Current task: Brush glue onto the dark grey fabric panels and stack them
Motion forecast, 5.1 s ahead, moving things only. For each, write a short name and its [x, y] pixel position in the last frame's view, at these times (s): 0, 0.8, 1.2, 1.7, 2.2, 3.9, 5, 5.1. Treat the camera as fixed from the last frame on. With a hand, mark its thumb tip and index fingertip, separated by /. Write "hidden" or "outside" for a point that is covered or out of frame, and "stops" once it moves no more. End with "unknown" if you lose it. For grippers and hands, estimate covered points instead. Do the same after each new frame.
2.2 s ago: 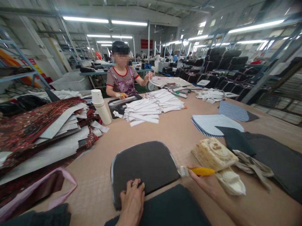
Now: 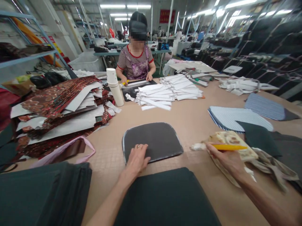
yellow-handled glue brush: [218, 148] [240, 156] [293, 122] hidden outside outside outside outside
dark grey fabric panel: [151, 141] [144, 126] hidden [289, 164] outside outside outside outside
left hand: [147, 157]/[148, 147] [136, 133]/[136, 133] unknown
right hand: [208, 145]/[209, 149] [225, 148]/[214, 144] [242, 146]/[246, 101] unknown

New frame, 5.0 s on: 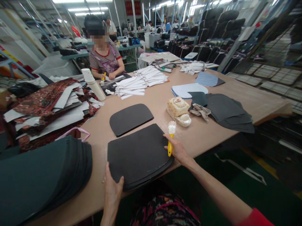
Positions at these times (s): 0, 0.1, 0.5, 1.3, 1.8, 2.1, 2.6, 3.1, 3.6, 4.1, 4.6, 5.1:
yellow-handled glue brush: [171, 138] [173, 138] [168, 142] [169, 143] [169, 144] [169, 143] [169, 143] [168, 145] [181, 143] [174, 134] stops
dark grey fabric panel: [138, 153] [141, 153] [142, 155] [143, 155] [143, 156] [143, 156] [142, 155] [140, 157] [142, 153] [144, 147] [142, 143] [147, 134]
left hand: [122, 172]/[108, 161] [123, 174]/[109, 162] [122, 177]/[107, 165] [112, 179]/[111, 174] [114, 176]/[107, 174] [114, 177]/[106, 172] [115, 180]/[104, 169] [138, 148]/[139, 139] [144, 152]/[145, 141] [144, 152]/[146, 140] [151, 131]/[152, 127] [153, 127]/[154, 127]
right hand: [167, 146]/[164, 135] [167, 146]/[165, 136] [163, 149]/[162, 144] [163, 152]/[163, 144] [163, 152]/[163, 145] [163, 152]/[163, 145] [163, 151]/[163, 145] [164, 149]/[161, 144] [174, 148]/[172, 141] [168, 138]/[166, 134] [165, 141]/[163, 138] [168, 137]/[164, 137]

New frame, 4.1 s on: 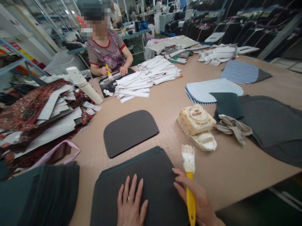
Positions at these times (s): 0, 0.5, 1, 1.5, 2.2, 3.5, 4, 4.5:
yellow-handled glue brush: [190, 182] [183, 184] [186, 180] [187, 178] [184, 178] hidden hidden [177, 170]
dark grey fabric panel: [139, 198] [135, 189] [147, 168] [149, 164] [143, 170] [117, 195] [113, 197] [153, 194]
left hand: [140, 197]/[143, 180] [152, 166]/[154, 158] [155, 157]/[157, 157] [156, 155]/[157, 156] [152, 155]/[152, 145] [96, 206]/[95, 202] [91, 204]/[92, 191] [116, 200]/[111, 183]
right hand: [178, 186]/[176, 181] [172, 190]/[169, 186] [177, 182]/[172, 180] [176, 179]/[172, 177] [173, 181]/[169, 176] unknown

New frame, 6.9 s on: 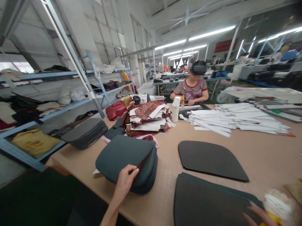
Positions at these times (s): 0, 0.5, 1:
yellow-handled glue brush: hidden [164, 155] [239, 185]
dark green fabric panel: [124, 156] [125, 153] [174, 188]
left hand: [139, 167]/[139, 174] [154, 173]/[156, 168] [170, 205]/[165, 185]

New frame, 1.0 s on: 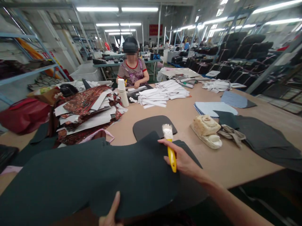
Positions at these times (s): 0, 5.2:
yellow-handled glue brush: [170, 148] [186, 115]
dark green fabric panel: [132, 176] [168, 154]
left hand: [127, 200]/[120, 182] [154, 144]/[156, 139]
right hand: [165, 158]/[158, 142] [181, 113]/[179, 114]

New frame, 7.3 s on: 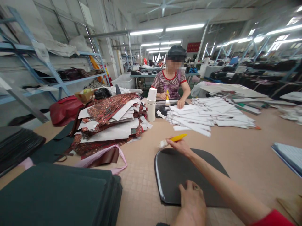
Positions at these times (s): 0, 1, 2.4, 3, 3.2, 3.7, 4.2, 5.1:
yellow-handled glue brush: [173, 140] [225, 144] [244, 162] outside outside [189, 196] [217, 198] [239, 155]
left hand: [203, 198]/[202, 191] [202, 197]/[203, 190] [194, 194]/[203, 187] [196, 198]/[205, 188] [177, 179]/[186, 173] [169, 183]/[175, 173] [165, 185]/[176, 173] [209, 200]/[210, 191]
right hand: [168, 141]/[168, 141] [216, 142]/[216, 145] [237, 160]/[233, 159] [293, 220]/[282, 214] [273, 200]/[260, 196] [182, 197]/[181, 198] [207, 196]/[208, 200] [229, 153]/[221, 151]

